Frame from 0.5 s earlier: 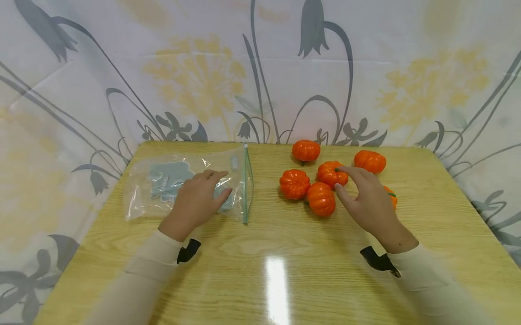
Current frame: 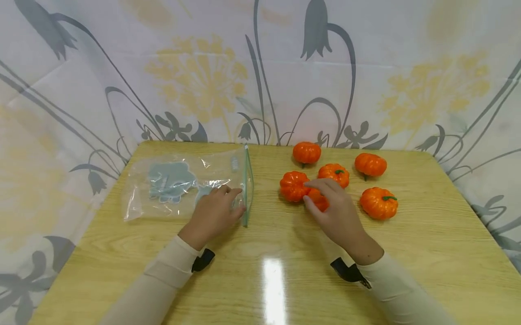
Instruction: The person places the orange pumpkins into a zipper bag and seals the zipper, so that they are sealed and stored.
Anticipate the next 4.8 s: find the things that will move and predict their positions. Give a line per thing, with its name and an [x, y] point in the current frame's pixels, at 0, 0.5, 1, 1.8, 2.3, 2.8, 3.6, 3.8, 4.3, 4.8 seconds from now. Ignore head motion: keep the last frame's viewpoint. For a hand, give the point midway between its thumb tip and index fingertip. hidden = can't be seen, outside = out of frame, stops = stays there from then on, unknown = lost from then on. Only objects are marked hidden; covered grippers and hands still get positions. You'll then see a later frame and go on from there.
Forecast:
clear zipper bag with blue print: [192, 185] [191, 185] [193, 188] [193, 188] [193, 188] [195, 187] [195, 187] [197, 188] [194, 195] [196, 195]
small orange pumpkin: [295, 186] [295, 186] [295, 186] [295, 186] [295, 186] [295, 192] [293, 197] [292, 197] [282, 205] [280, 206]
small orange pumpkin: [319, 200] [319, 200] [319, 200] [329, 197] [335, 197] [335, 198] [335, 198] [335, 198] [320, 195] [320, 194]
left hand: [246, 198] [248, 201] [251, 208] [254, 211] [255, 213] [256, 213] [257, 214] [257, 216] [258, 220] [260, 223]
right hand: [306, 193] [293, 195] [286, 203] [283, 191] [286, 191] [288, 196] [287, 198] [284, 200] [276, 201] [278, 203]

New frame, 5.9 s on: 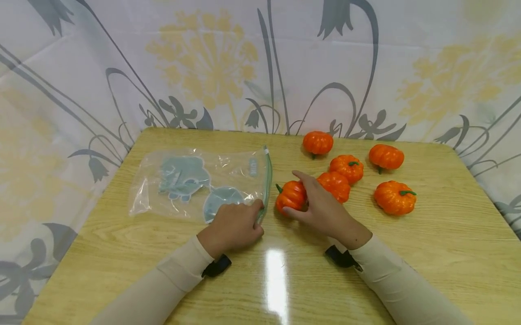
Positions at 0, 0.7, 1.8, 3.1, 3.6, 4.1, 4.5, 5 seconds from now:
clear zipper bag with blue print: [202, 185] [208, 182] [212, 183] [214, 182] [215, 183] [216, 184] stops
small orange pumpkin: [291, 199] [290, 201] [287, 189] [287, 184] [289, 185] [290, 188] [290, 188] [285, 193]
left hand: [261, 219] [265, 217] [265, 213] [265, 197] [268, 197] [270, 198] [272, 200] [275, 206]

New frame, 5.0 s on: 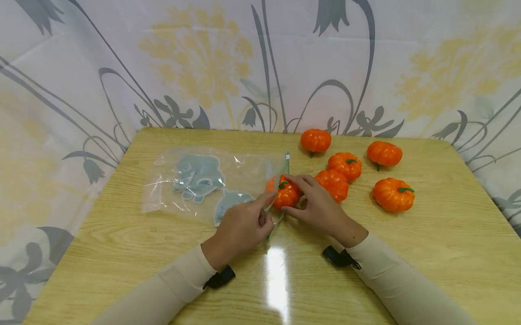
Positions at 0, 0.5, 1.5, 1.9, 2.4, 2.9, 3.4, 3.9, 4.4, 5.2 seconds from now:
small orange pumpkin: [283, 192] [281, 194] [277, 193] [274, 193] stops
left hand: [273, 205] [277, 208] [281, 208] stops
right hand: [285, 191] [286, 193] [288, 192] [288, 194] [287, 194] [292, 189] [321, 183] [333, 176] [333, 179] [328, 183]

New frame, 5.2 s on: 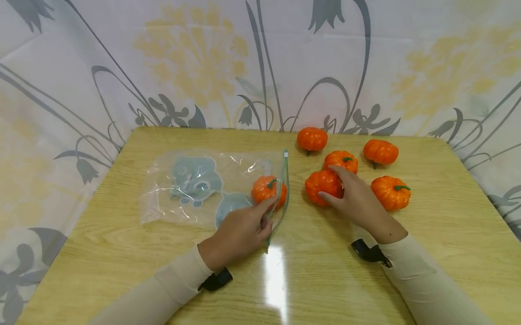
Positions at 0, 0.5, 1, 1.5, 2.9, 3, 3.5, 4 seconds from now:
small orange pumpkin: [269, 192] [269, 192] [269, 192] [269, 192] [259, 190] [258, 190] stops
small orange pumpkin: [323, 188] [320, 183] [312, 185] [305, 184] [297, 189] [296, 189] [293, 192] [291, 192]
right hand: [325, 181] [325, 184] [318, 185] [311, 186] [297, 192] [297, 192] stops

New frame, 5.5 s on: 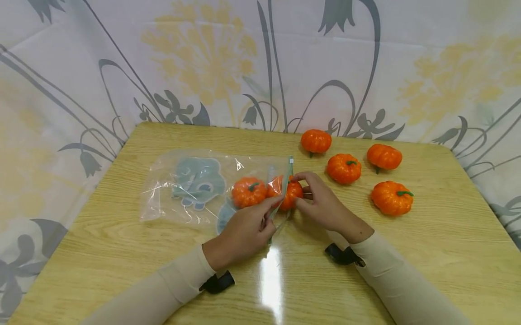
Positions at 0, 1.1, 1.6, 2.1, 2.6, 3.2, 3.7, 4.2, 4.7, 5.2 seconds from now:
small orange pumpkin: [249, 193] [244, 195] [241, 196] stops
small orange pumpkin: [285, 193] [279, 192] [275, 194] [272, 196] stops
right hand: [296, 189] [293, 192] [292, 194] [292, 196] [292, 195] [303, 183] [307, 167] [308, 156] [306, 146] [309, 144]

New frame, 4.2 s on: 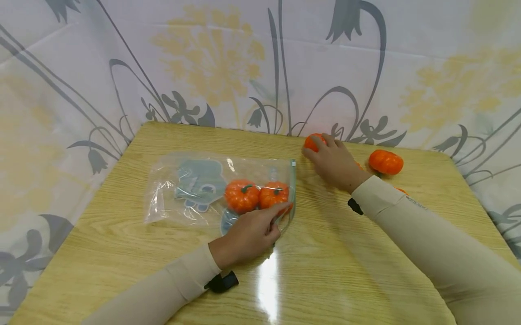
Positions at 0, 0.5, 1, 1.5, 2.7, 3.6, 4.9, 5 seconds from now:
small orange pumpkin: [318, 144] [318, 144] [318, 145] [319, 146] [316, 149] [317, 168] [310, 186] [308, 188]
right hand: [311, 160] [309, 150] [313, 148] [316, 149] [310, 151] [316, 167] [315, 180] [314, 181]

